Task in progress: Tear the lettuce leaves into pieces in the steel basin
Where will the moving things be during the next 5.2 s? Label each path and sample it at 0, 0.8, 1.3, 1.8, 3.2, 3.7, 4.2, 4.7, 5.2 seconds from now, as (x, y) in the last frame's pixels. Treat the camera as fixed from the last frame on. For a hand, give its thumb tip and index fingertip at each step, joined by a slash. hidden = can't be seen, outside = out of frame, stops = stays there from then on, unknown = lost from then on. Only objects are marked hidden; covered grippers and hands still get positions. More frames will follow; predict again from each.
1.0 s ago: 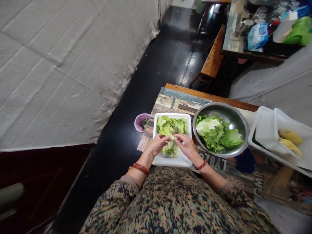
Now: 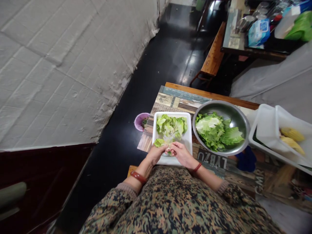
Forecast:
bunch of green lettuce leaves: (161, 144) (154, 140) (152, 138) (150, 139) (160, 134) (159, 139) (156, 139) (154, 136) (154, 136)
left hand: (170, 145)/(168, 146) (159, 140)/(158, 138) (157, 139)/(156, 137) (154, 142)/(153, 136) (168, 135)/(166, 131) (168, 141)/(165, 138) (163, 139)/(160, 138) (161, 136)/(159, 134) (160, 136)/(159, 132)
right hand: (170, 144)/(171, 146) (165, 121)/(165, 121) (162, 135)/(161, 134) (167, 129)/(167, 125) (172, 136)/(170, 134) (168, 146)/(167, 143) (172, 139)/(172, 140) (170, 129)/(169, 126) (172, 129)/(170, 130)

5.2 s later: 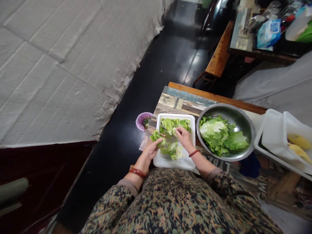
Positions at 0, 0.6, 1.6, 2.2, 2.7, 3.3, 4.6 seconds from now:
bunch of green lettuce leaves: (157, 137) (155, 138) (160, 139) (170, 127) (222, 112) (216, 116) (216, 116)
left hand: (164, 139)/(163, 135) (162, 140)/(161, 137) (169, 143)/(166, 138) (189, 133)/(186, 128) (238, 120)/(231, 106) (173, 135)/(170, 135) (163, 147)/(161, 146)
right hand: (175, 131)/(174, 132) (171, 130)/(169, 128) (169, 144)/(171, 149) (178, 150)/(178, 143) (191, 149)/(189, 144) (182, 140)/(180, 136) (177, 148)/(178, 150)

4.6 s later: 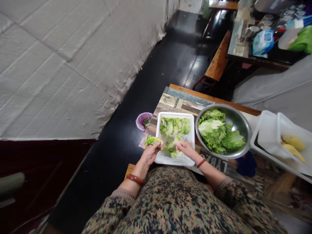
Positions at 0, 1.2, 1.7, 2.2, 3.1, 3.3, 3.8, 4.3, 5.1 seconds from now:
bunch of green lettuce leaves: (153, 141) (158, 137) (155, 139) (156, 141) (160, 142) (155, 141) (156, 142) (156, 139) (158, 138)
left hand: (162, 142)/(161, 141) (164, 139)/(164, 134) (160, 138)/(161, 138) (163, 141)/(163, 139) (166, 141)/(168, 139) (161, 141)/(160, 137) (162, 142)/(163, 141) (162, 139)/(162, 137) (164, 138)/(166, 136)
right hand: (175, 144)/(177, 147) (170, 142)/(171, 144) (176, 139)/(172, 143) (168, 136)/(165, 130) (171, 146)/(167, 144) (172, 139)/(167, 137) (180, 129)/(181, 129) (174, 142)/(171, 141) (178, 133)/(179, 130)

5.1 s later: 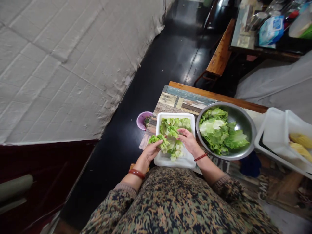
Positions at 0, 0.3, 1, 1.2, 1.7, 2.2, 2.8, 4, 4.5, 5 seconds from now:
bunch of green lettuce leaves: (157, 140) (160, 141) (157, 143) (157, 144) (158, 142) (161, 140) (162, 138) (218, 115) stops
left hand: (163, 141)/(166, 138) (166, 141)/(168, 137) (159, 143)/(158, 138) (158, 144)/(157, 139) (161, 143)/(160, 137) (164, 142)/(165, 136) (171, 139)/(169, 131) (180, 133)/(177, 132) (162, 138)/(161, 138) (168, 134)/(168, 134)
right hand: (178, 135)/(179, 131) (172, 143)/(172, 137) (170, 154)/(165, 151) (173, 144)/(169, 142) (174, 135)/(173, 133) (177, 140)/(176, 135) (177, 144)/(176, 145) (178, 149)/(173, 146) (164, 136)/(161, 134) (182, 127)/(177, 130)

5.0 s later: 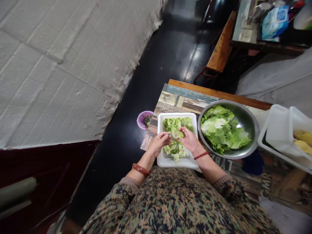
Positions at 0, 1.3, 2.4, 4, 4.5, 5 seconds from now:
bunch of green lettuce leaves: hidden hidden (188, 132) (177, 151) (164, 146) (165, 140)
left hand: (170, 135)/(169, 135) (163, 137)/(163, 137) (169, 137)/(169, 135) (180, 150)/(178, 154) (169, 146)/(168, 144) (167, 139)/(166, 137)
right hand: (183, 128)/(179, 131) (178, 132)/(174, 129) (188, 136)/(187, 135) (182, 143)/(181, 148) (168, 137)/(165, 136) (186, 129)/(187, 130)

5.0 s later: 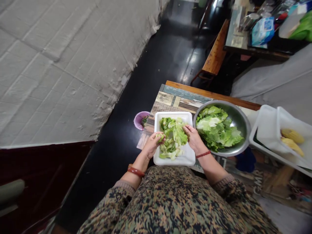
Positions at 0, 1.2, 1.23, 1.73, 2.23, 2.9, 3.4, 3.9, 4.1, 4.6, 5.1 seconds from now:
bunch of green lettuce leaves: (161, 137) (165, 134) (165, 135) (167, 141) (168, 142) (164, 138) (150, 133) (207, 112) (212, 112) stops
left hand: (163, 136)/(163, 135) (172, 139)/(171, 134) (171, 139)/(171, 135) (172, 140)/(177, 141) unknown
right hand: (182, 127)/(183, 128) (175, 137)/(171, 136) (176, 136)/(172, 135) (172, 137)/(172, 136) (173, 134)/(175, 137) (167, 143)/(169, 147) (172, 146)/(175, 151) (176, 149)/(173, 145) (179, 147)/(176, 144) (179, 142)/(177, 137) (185, 136)/(184, 135)

